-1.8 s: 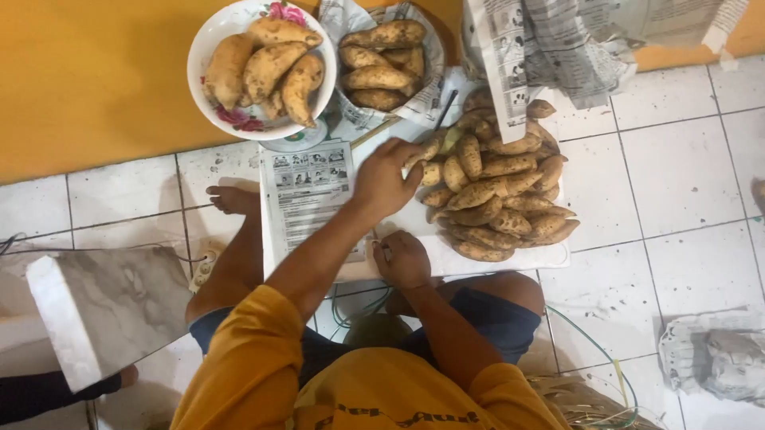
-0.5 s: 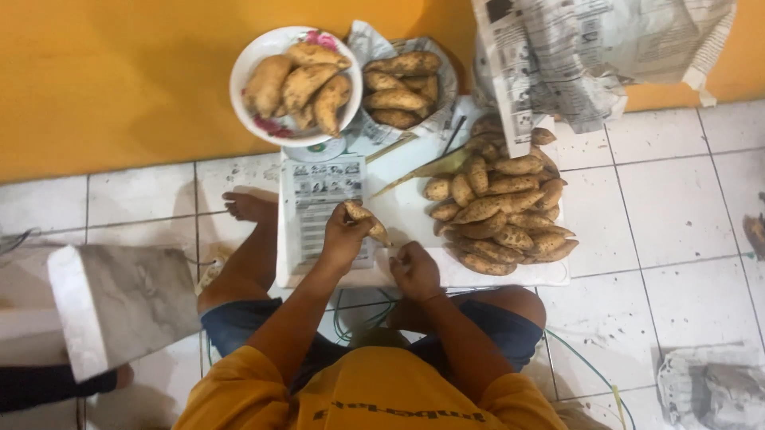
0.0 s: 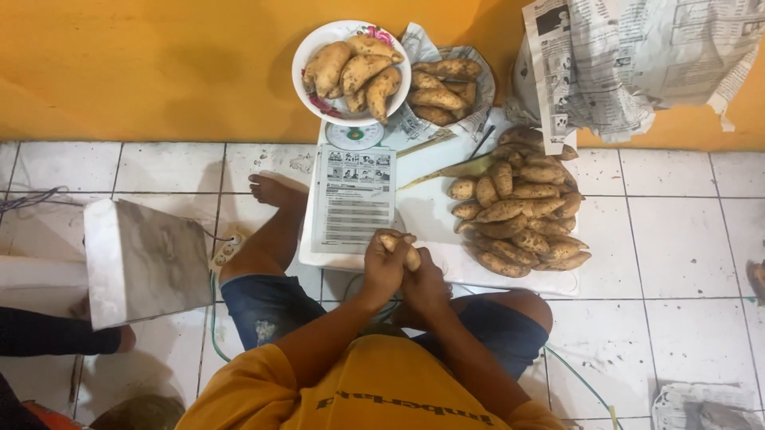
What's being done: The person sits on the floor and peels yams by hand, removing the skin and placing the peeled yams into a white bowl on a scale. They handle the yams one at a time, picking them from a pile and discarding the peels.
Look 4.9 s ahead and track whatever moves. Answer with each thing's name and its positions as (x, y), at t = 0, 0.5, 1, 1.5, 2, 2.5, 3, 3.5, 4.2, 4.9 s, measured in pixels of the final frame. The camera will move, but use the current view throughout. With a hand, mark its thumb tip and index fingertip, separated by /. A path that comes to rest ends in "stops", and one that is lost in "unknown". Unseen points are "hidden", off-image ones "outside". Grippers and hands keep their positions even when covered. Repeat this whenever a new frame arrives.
tapered pale yam: (400, 250) (406, 259) (415, 291) (420, 291) (419, 287) (417, 277) (431, 268) (423, 266) (420, 257) (417, 263)
left hand: (409, 235)/(402, 239) (411, 231)/(414, 253) (437, 263)/(418, 290) (431, 259)/(410, 285) (443, 272)/(422, 295) (423, 234)/(420, 250) (440, 267)/(439, 257) (435, 262)/(437, 257) (413, 238)/(414, 228) (412, 250)/(418, 230)
right hand: (400, 260)/(410, 256) (402, 282)/(408, 260) (401, 324)/(395, 305) (415, 327)/(415, 309) (394, 305)/(400, 301) (402, 292)/(412, 281) (425, 285)/(433, 265) (449, 262)/(426, 269) (423, 273)/(432, 251) (433, 274)/(441, 266)

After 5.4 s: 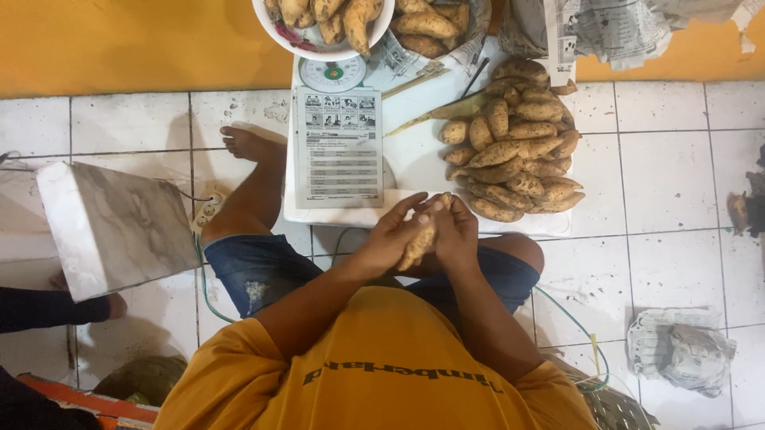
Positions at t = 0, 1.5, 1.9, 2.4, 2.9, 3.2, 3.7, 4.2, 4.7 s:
tapered pale yam: (422, 235) (439, 222) (436, 206) (439, 217) (438, 222) (439, 202) (408, 213) (425, 227) (437, 243)
left hand: (423, 219)/(423, 195) (432, 244)/(441, 224) (433, 240)/(434, 216) (436, 251)/(437, 234) (432, 254)/(436, 241) (429, 234)/(429, 225) (412, 210)/(414, 208) (412, 216)/(415, 231) (429, 247)/(432, 260)
right hand: (442, 201)/(431, 208) (470, 186)/(448, 188) (442, 200)/(455, 169) (460, 186)/(441, 180) (461, 190)/(439, 195) (449, 193)/(434, 189) (427, 229)/(422, 212) (450, 221)/(447, 207) (469, 209)/(451, 223)

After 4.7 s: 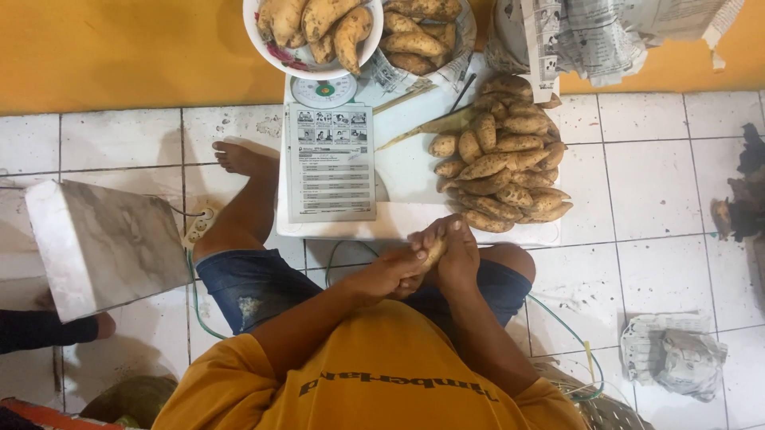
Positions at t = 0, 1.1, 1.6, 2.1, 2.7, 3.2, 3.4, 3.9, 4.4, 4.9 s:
tapered pale yam: (430, 253) (439, 263) (424, 248) (391, 222) (423, 239) (421, 250) (426, 252) (431, 260) (434, 263) (439, 254)
left hand: (423, 258)/(426, 271) (431, 273)/(432, 274) (431, 266)/(432, 250) (398, 219)/(393, 217) (407, 235)/(407, 238) (430, 248)/(427, 265) (431, 253)/(431, 268) (429, 264)/(434, 273) (433, 274)/(435, 272) (428, 264)/(433, 273)
right hand: (461, 220)/(444, 234) (484, 210)/(475, 242) (438, 219)/(417, 203) (400, 247)/(406, 217) (452, 223)/(443, 217) (455, 216)/(439, 233) (460, 216)/(446, 239) (481, 212)/(463, 246) (476, 214)/(467, 247) (451, 228)/(445, 241)

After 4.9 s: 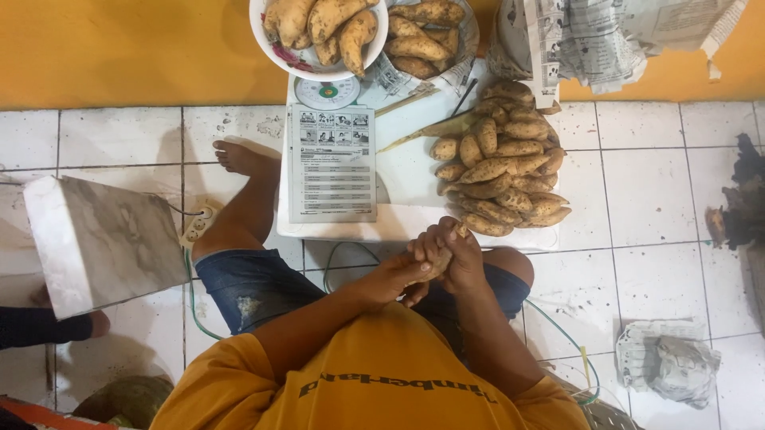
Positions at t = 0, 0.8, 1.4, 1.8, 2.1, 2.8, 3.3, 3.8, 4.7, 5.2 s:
tapered pale yam: (439, 257) (441, 260) (443, 243) (446, 235) (453, 236) (417, 240) (412, 244) (397, 236) (411, 244) (413, 243)
left hand: (428, 267)/(432, 276) (436, 271)/(432, 284) (427, 258)/(429, 262) (423, 247)/(427, 255) (414, 244)/(420, 232) (426, 251)/(422, 233) (416, 241)/(412, 229) (382, 212)/(382, 221) (402, 236)/(404, 227) (417, 256)/(415, 239)
right hand: (451, 231)/(445, 244) (462, 223)/(455, 241) (453, 223)/(449, 226) (437, 230)/(440, 226) (426, 236)/(438, 236) (407, 252)/(406, 245) (396, 255)/(406, 249) (398, 260)/(403, 237) (407, 255)/(409, 239) (420, 244)/(419, 236)

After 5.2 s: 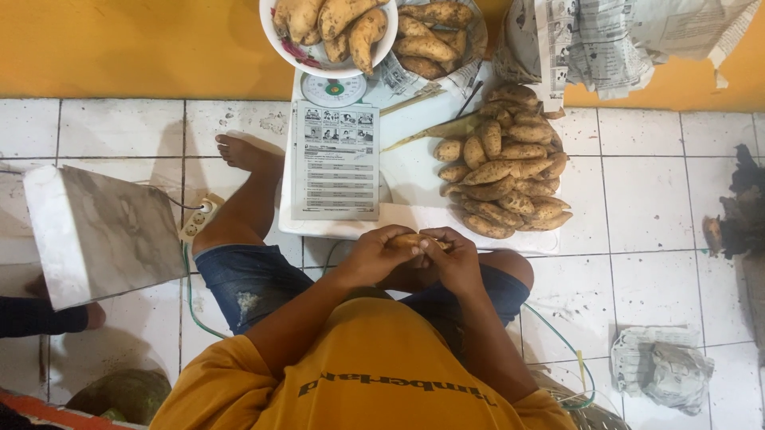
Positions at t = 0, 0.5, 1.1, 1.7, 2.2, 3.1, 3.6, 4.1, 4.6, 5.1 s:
tapered pale yam: (414, 241) (415, 239) (417, 240) (401, 224) (384, 192) (331, 34) (333, 57) (328, 52) stops
left hand: (418, 254)/(416, 237) (416, 249)/(411, 239) (416, 251)/(413, 240) (399, 227)/(397, 227) (391, 202)/(381, 194) (329, 60)/(325, 18) (327, 79)/(329, 34) (334, 92)/(320, 53) (353, 164)/(348, 139) (395, 243)/(396, 227)
right hand: (421, 242)/(420, 234) (445, 216)/(430, 221) (421, 242)/(421, 237) (425, 231)/(421, 234) (425, 232)/(421, 234) (426, 230)/(422, 235) (426, 229)/(420, 234) (427, 229)/(420, 231) (471, 210)/(472, 213) (492, 173)/(519, 164)

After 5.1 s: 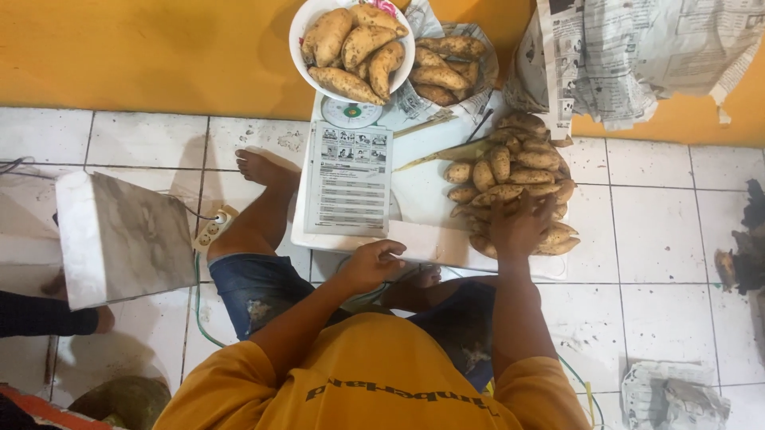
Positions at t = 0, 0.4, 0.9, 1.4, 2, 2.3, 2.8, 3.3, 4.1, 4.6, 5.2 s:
dirt-speckled yam: (497, 195) (492, 198) (476, 210) (424, 242) (414, 254) (413, 252) (414, 254) (412, 256) (395, 235) (406, 242) (405, 243)
left hand: (401, 263)/(403, 247) (400, 260)/(400, 247) (403, 262)/(404, 251) (416, 256)/(418, 247) (415, 241)/(422, 253) (411, 242)/(418, 252) (406, 240)/(422, 252) (408, 238)/(420, 255) (390, 223)/(394, 219) (404, 234)/(404, 228) (401, 235)/(404, 231)
right hand: (497, 199)/(523, 191) (485, 208)/(510, 202) (468, 222)/(487, 207) (423, 244)/(434, 228) (425, 241)/(422, 221) (414, 259)/(422, 223) (414, 253)/(419, 232) (420, 247)/(420, 225) (392, 267)/(400, 229) (403, 260)/(412, 224) (401, 257)/(410, 224)

